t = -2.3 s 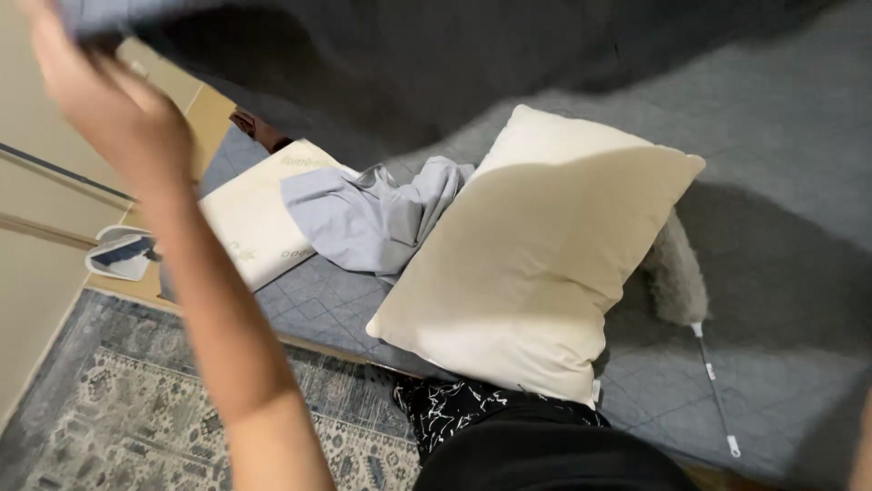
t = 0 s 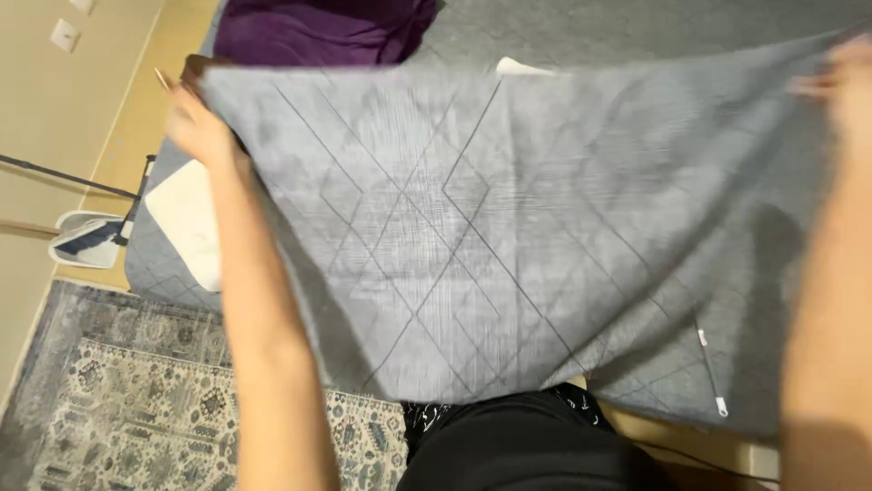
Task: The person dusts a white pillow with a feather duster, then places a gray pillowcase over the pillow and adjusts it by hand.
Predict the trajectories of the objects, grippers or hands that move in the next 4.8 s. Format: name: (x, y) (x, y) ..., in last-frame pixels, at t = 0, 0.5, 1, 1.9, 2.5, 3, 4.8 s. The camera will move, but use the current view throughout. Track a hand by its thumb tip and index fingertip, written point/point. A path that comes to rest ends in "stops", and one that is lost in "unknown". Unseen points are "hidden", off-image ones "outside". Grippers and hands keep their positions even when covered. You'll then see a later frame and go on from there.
gray diamond-pattern pillowcase: (497, 218) (495, 256) (507, 243) (531, 218) (538, 221) (530, 243) hidden
left hand: (170, 84)/(202, 91) (348, 308)/(339, 310) (281, 258)/(289, 262) (428, 310)/(420, 321) (406, 312)/(404, 291) (385, 238)/(388, 226) unknown

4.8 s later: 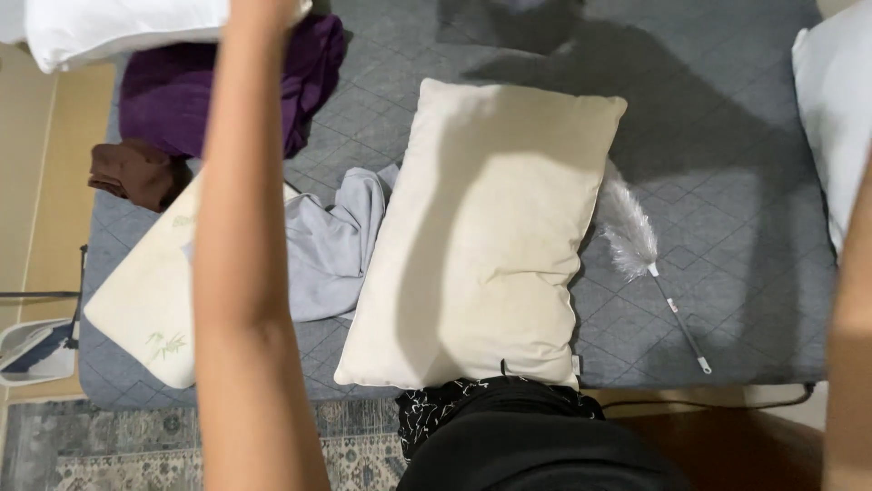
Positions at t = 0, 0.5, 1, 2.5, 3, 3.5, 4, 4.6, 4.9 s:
gray diamond-pattern pillowcase: hidden (502, 142) (485, 146) (274, 114) (343, 140) stops
plain white pillow: (484, 235) (484, 235) (484, 235) (481, 211) (472, 205) (482, 226) (480, 231) (484, 247) (484, 247)
gray feather duster: (636, 243) (636, 243) (636, 243) (636, 243) (636, 243) (636, 243) (636, 243) (556, 174) (493, 257)

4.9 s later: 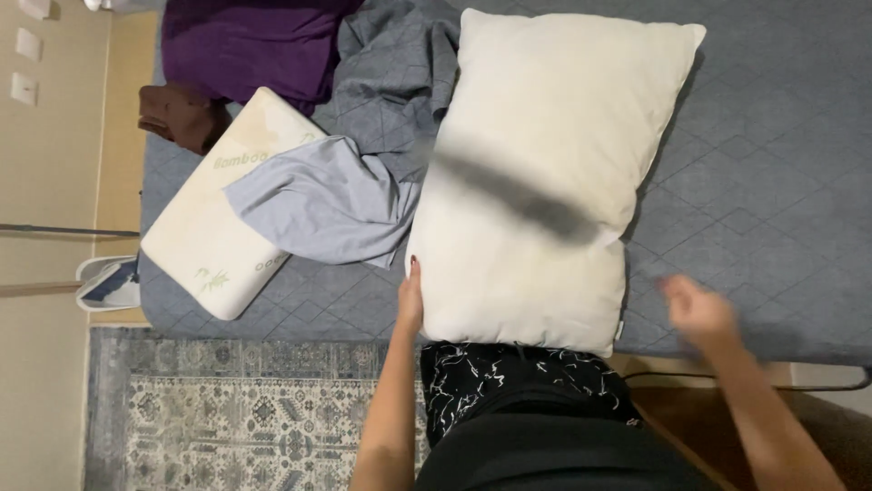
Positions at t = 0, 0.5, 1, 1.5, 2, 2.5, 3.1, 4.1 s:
plain white pillow: (538, 180) (538, 180) (538, 180) (538, 180) (531, 176) (529, 181) (523, 193) (527, 197)
gray feather duster: (538, 205) (539, 226) (451, 291) (620, 112) (716, 107) (529, 159) (492, 177) (433, 174)
left hand: (413, 262)/(425, 264) (412, 259)/(425, 259) (403, 276)/(386, 273) (465, 278)/(448, 275) (514, 282)/(502, 288) (507, 319)/(497, 325) (511, 327)/(503, 333) (516, 316)/(506, 322)
right hand: (673, 293)/(667, 284) (678, 301)/(672, 290) (602, 328)/(596, 315) (656, 258)/(654, 253) (684, 218)/(682, 222) (680, 217)/(671, 207) (647, 170)/(639, 162) (557, 219)/(560, 217)

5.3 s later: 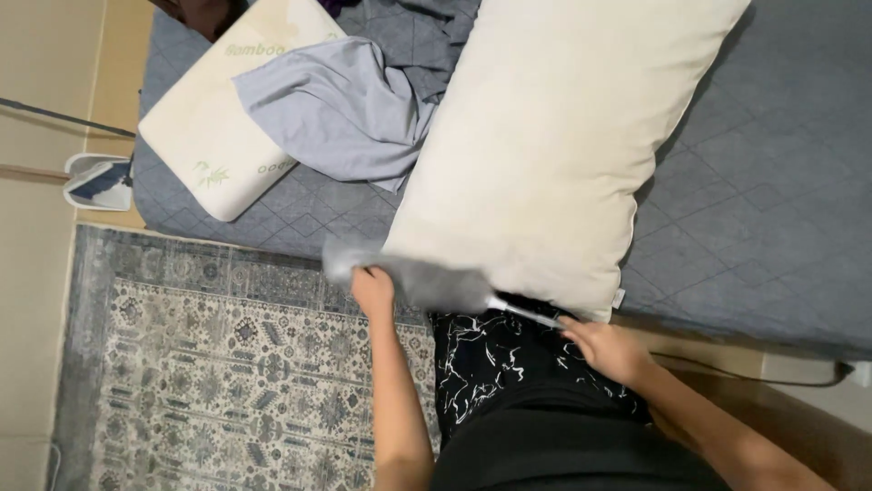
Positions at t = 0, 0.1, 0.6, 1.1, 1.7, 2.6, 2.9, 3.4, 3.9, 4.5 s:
plain white pillow: (552, 136) (552, 136) (552, 136) (552, 136) (612, 136) (605, 122) (608, 120) (651, 154) (726, 210) (846, 256)
gray feather duster: (433, 284) (437, 274) (434, 313) (502, 153) (624, 225) (778, 278) (796, 175) (707, 106) (709, 159) (609, 189)
left hand: (371, 264)/(367, 268) (362, 268)/(357, 269) (335, 234)/(321, 232) (392, 218)/(377, 211) (430, 211)/(427, 228) (423, 211)/(422, 223) (412, 255)/(429, 268) (588, 306)/(564, 288) (572, 296)/(559, 293) (572, 304)/(558, 298)
right hand: (574, 329)/(565, 311) (570, 334)/(558, 312) (555, 351)/(548, 333) (552, 321)/(549, 312) (593, 371)/(591, 362) (676, 348)/(661, 349) (703, 321)/(693, 312) (693, 278)/(683, 283) (773, 289)/(772, 298) (742, 281)/(737, 278)

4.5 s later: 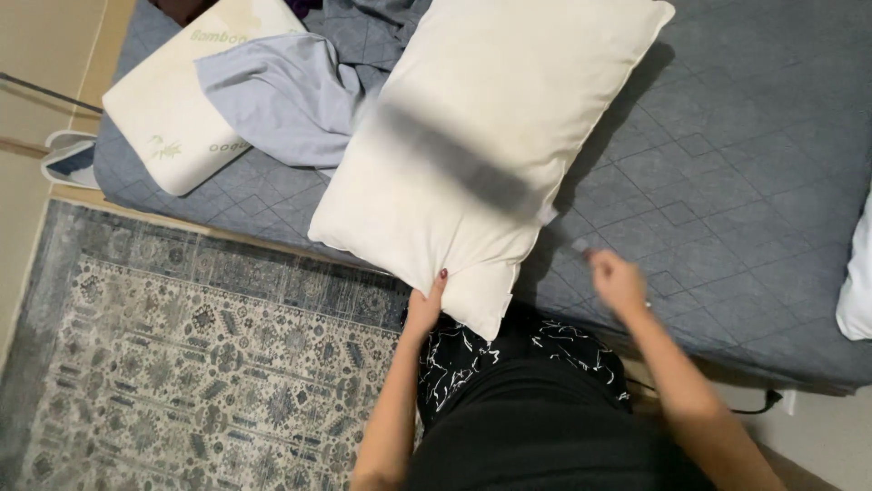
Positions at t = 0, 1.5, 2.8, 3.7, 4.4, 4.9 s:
plain white pillow: (480, 147) (455, 156) (431, 114) (423, 114) (463, 128) (479, 128)
gray feather duster: (484, 175) (380, 169) (305, 163) (459, 71) (441, 112) (347, 263)
left hand: (443, 274)/(442, 274) (378, 263)/(401, 287) (389, 273)/(376, 281) (346, 252)/(348, 271) (319, 252)/(336, 260) (339, 235)/(350, 250)
right hand: (593, 260)/(593, 259) (494, 216)/(498, 219) (384, 238)/(380, 206) (466, 231)/(471, 203) (451, 273)/(459, 247) (422, 361)/(415, 330)

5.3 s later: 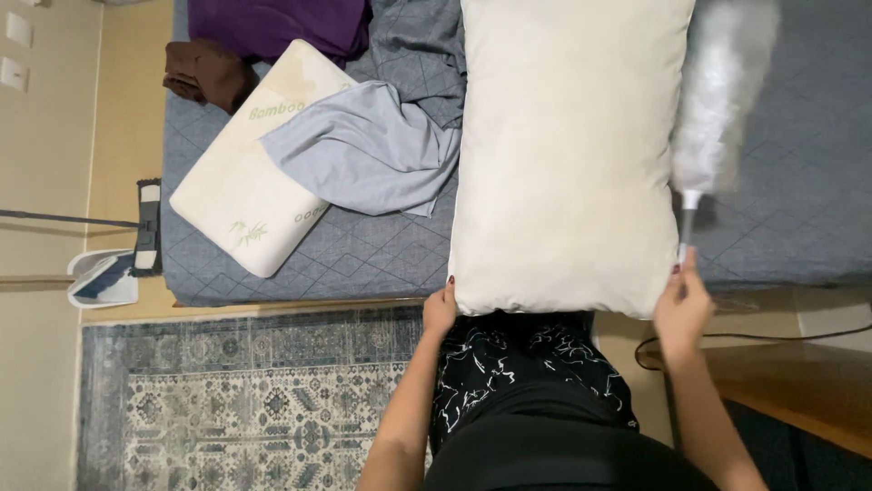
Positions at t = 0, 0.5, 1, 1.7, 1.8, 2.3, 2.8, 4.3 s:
gray feather duster: (711, 123) (699, 159) (687, 126) (752, 81) (703, 40) (762, 37) (731, 54) (517, 170)
left hand: (452, 279)/(452, 292) (450, 281)/(453, 294) (451, 280)/(454, 292) (563, 227)/(530, 192) (565, 225)/(534, 190) (559, 220)/(533, 188) (560, 218)/(537, 188) (570, 237)/(552, 199)
right hand: (676, 273)/(682, 253) (653, 260)/(662, 242) (642, 253)/(647, 233) (706, 202)/(713, 187) (696, 196)/(703, 176) (733, 161)/(734, 151) (700, 174)/(706, 156) (677, 164)/(635, 147)

